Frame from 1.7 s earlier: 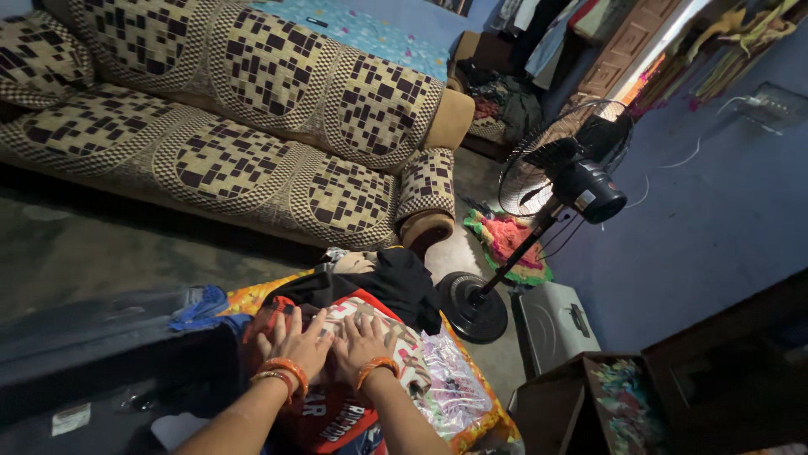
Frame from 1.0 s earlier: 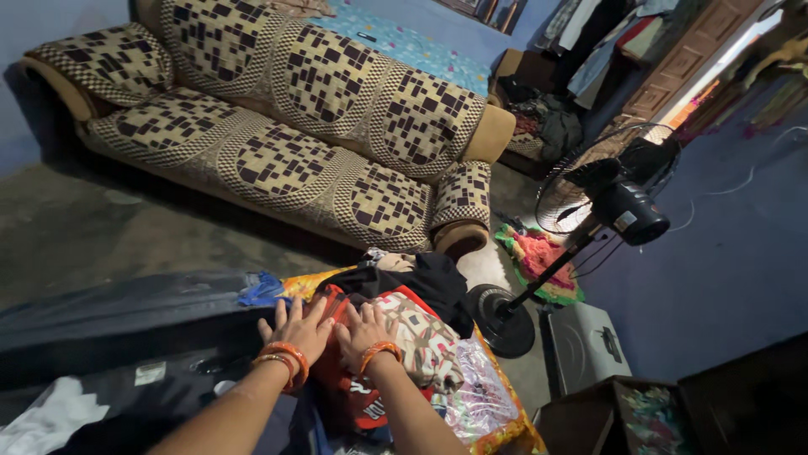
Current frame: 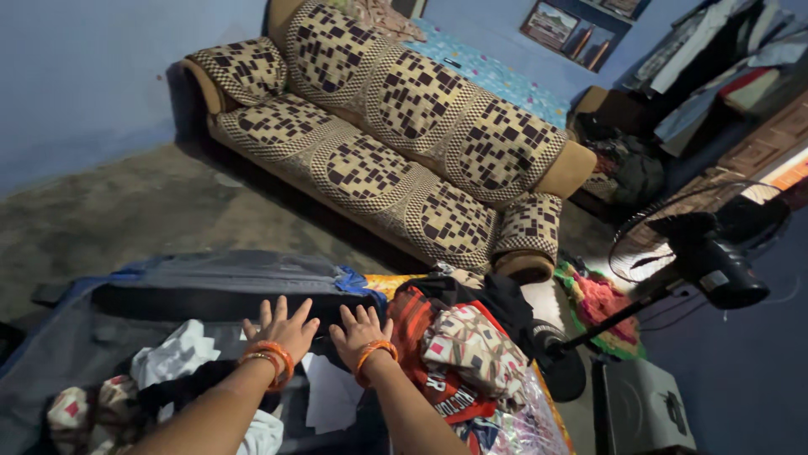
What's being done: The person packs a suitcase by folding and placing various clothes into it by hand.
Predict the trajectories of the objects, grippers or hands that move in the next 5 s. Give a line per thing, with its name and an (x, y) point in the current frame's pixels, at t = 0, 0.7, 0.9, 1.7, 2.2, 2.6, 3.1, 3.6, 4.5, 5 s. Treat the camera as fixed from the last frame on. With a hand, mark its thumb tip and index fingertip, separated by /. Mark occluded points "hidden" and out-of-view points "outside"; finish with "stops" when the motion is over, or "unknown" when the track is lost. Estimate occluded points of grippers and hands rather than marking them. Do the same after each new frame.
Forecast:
dark navy garment: (189, 389) (189, 389) (189, 389) (189, 389) (189, 389) (189, 389) (189, 389) (263, 396) stops
left hand: (316, 321)/(307, 301) (266, 339)/(255, 317) (254, 347)/(242, 325) (232, 372)/(220, 348) (235, 378)/(225, 356) (244, 381)/(237, 356) (251, 384)/(244, 358) (248, 400)/(241, 358) (251, 420)/(254, 345) (258, 398)/(261, 363)
right hand: (333, 329)/(346, 306) (276, 350)/(290, 322) (266, 358)/(279, 329) (255, 385)/(272, 355) (257, 392)/(271, 361) (258, 400)/(273, 361) (263, 412)/(277, 360) (277, 411)/(284, 380) (255, 389)/(268, 379) (257, 377)/(268, 361)

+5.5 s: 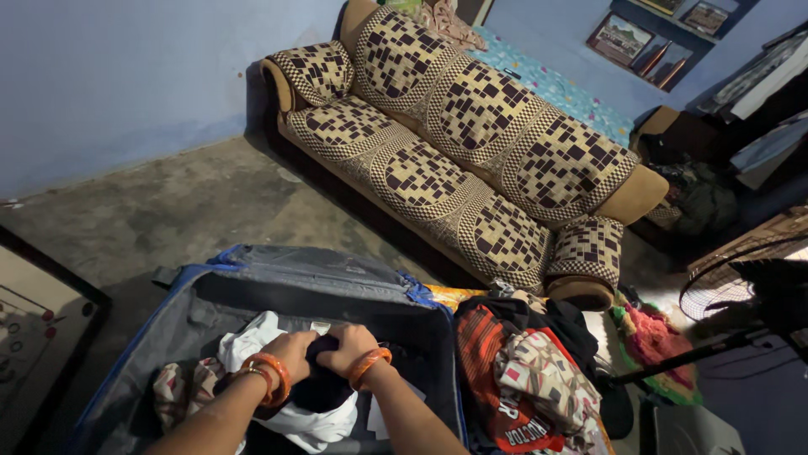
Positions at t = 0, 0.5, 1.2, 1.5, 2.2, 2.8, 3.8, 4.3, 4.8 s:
dark navy garment: (318, 377) (314, 372) (317, 372) (319, 363) (349, 328) (346, 322) (340, 381) (347, 346) (333, 343)
left hand: (303, 358)/(316, 341) (309, 347)/(317, 330) (315, 330)/(320, 307) (318, 315)/(323, 291) (334, 264)/(343, 252) (321, 260)/(321, 240) (349, 352)/(321, 305) (322, 357)/(317, 296) (333, 277)/(342, 261)
right hand: (320, 358)/(323, 339) (319, 350)/(328, 326) (321, 355)/(339, 307) (322, 359)/(352, 289) (341, 358)/(361, 314) (351, 356)/(359, 342) (355, 313)/(363, 321) (386, 283)/(371, 290) (396, 284)/(385, 305)

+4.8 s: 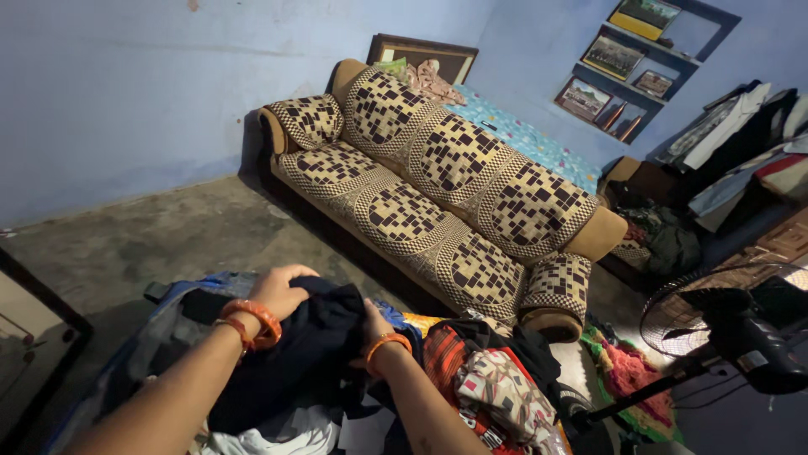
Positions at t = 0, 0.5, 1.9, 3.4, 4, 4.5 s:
dark navy garment: (303, 354) (300, 344) (341, 337) (336, 307) (320, 346) (312, 343)
left hand: (305, 291)/(315, 278) (319, 269)/(332, 257) (358, 244)/(358, 231) (368, 173)/(367, 148) (356, 290)/(369, 248) (347, 253)/(364, 228)
right hand: (368, 303)/(359, 325) (355, 293)/(388, 267) (382, 228)/(373, 221) (359, 314)/(367, 311) (358, 265)/(362, 271) (351, 250)/(352, 239)

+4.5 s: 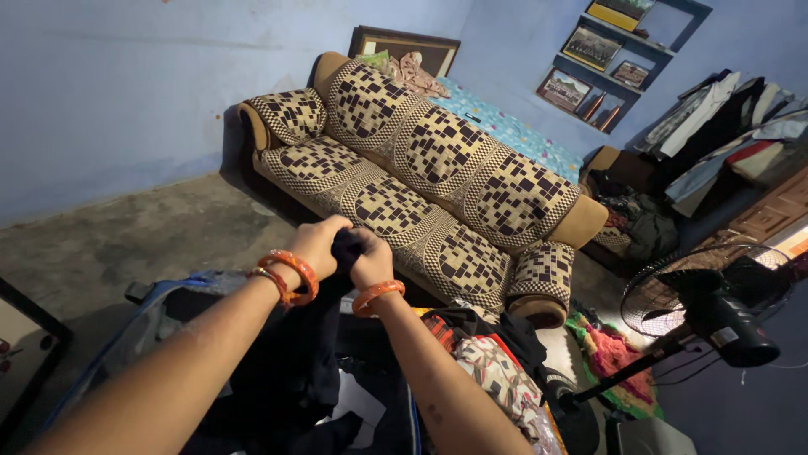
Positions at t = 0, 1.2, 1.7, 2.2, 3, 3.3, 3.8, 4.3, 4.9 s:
dark navy garment: (300, 344) (313, 323) (311, 344) (305, 333) (318, 305) (319, 303) (325, 295) (326, 274) (337, 282)
left hand: (333, 251)/(349, 224) (332, 211)/(338, 185) (346, 285)/(341, 223) (335, 227)/(337, 211) (337, 181)/(330, 184) (320, 200)/(333, 183) (316, 213)/(315, 199) (340, 170)/(323, 150) (312, 135)/(333, 153)
right hand: (337, 247)/(338, 236) (388, 296)/(387, 275) (364, 254)/(361, 234) (355, 233)/(357, 215) (379, 200)/(366, 218) (364, 217)/(365, 215) (401, 220)/(392, 204) (398, 169)/(395, 162) (409, 167)/(410, 162)

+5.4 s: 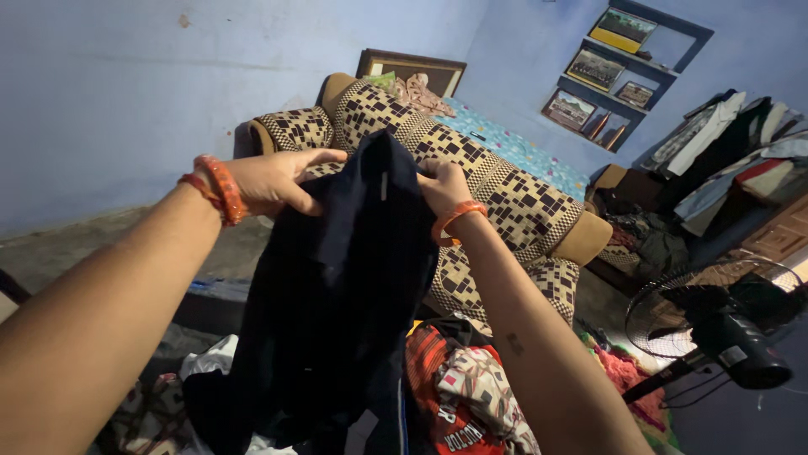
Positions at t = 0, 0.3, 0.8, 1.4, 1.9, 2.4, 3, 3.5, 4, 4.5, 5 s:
dark navy garment: (335, 291) (326, 288) (322, 290) (309, 288) (313, 284) (310, 275) (312, 256) (303, 243) (302, 242) (303, 243) (294, 248)
left hand: (318, 213)/(350, 167) (330, 198)/(318, 166) (327, 161)/(317, 144) (350, 163)/(347, 129) (364, 170)/(359, 142) (357, 140)/(339, 110) (343, 99)/(320, 80) (334, 86)/(307, 66) (322, 74)/(293, 55) stops
right hand: (406, 174)/(409, 178) (394, 173)/(401, 168) (377, 169)/(388, 149) (373, 154)/(369, 145) (385, 137)/(369, 138) (339, 173)/(368, 154) (356, 212)/(361, 208) (357, 246)/(357, 233) (363, 242)/(375, 238) (370, 255)/(374, 247) (305, 289)/(308, 277)

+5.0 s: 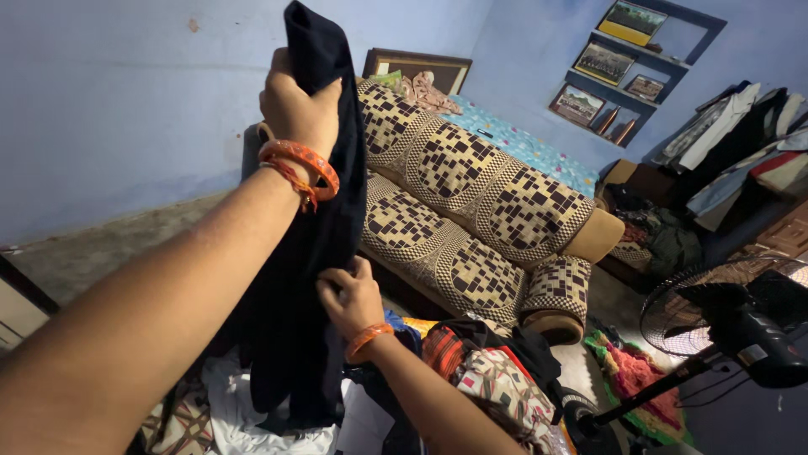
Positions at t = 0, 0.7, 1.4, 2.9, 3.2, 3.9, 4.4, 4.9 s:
dark navy garment: (309, 246) (313, 245) (326, 245) (326, 270) (310, 276) (298, 295) (294, 347) (303, 345)
left hand: (337, 72)/(310, 56) (324, 64)/(293, 48) (323, 60)/(293, 44) (381, 71)/(337, 61) (363, 69)/(318, 57) (302, 147)/(281, 135) (322, 221)/(320, 213) (356, 243)/(338, 252)
right hand: (320, 287)/(322, 275) (344, 274)/(351, 273) (393, 267)/(407, 248) (298, 311)/(332, 261) (304, 315)/(307, 299) (311, 313)/(311, 300) (315, 293)/(313, 281) (326, 286)/(324, 273)

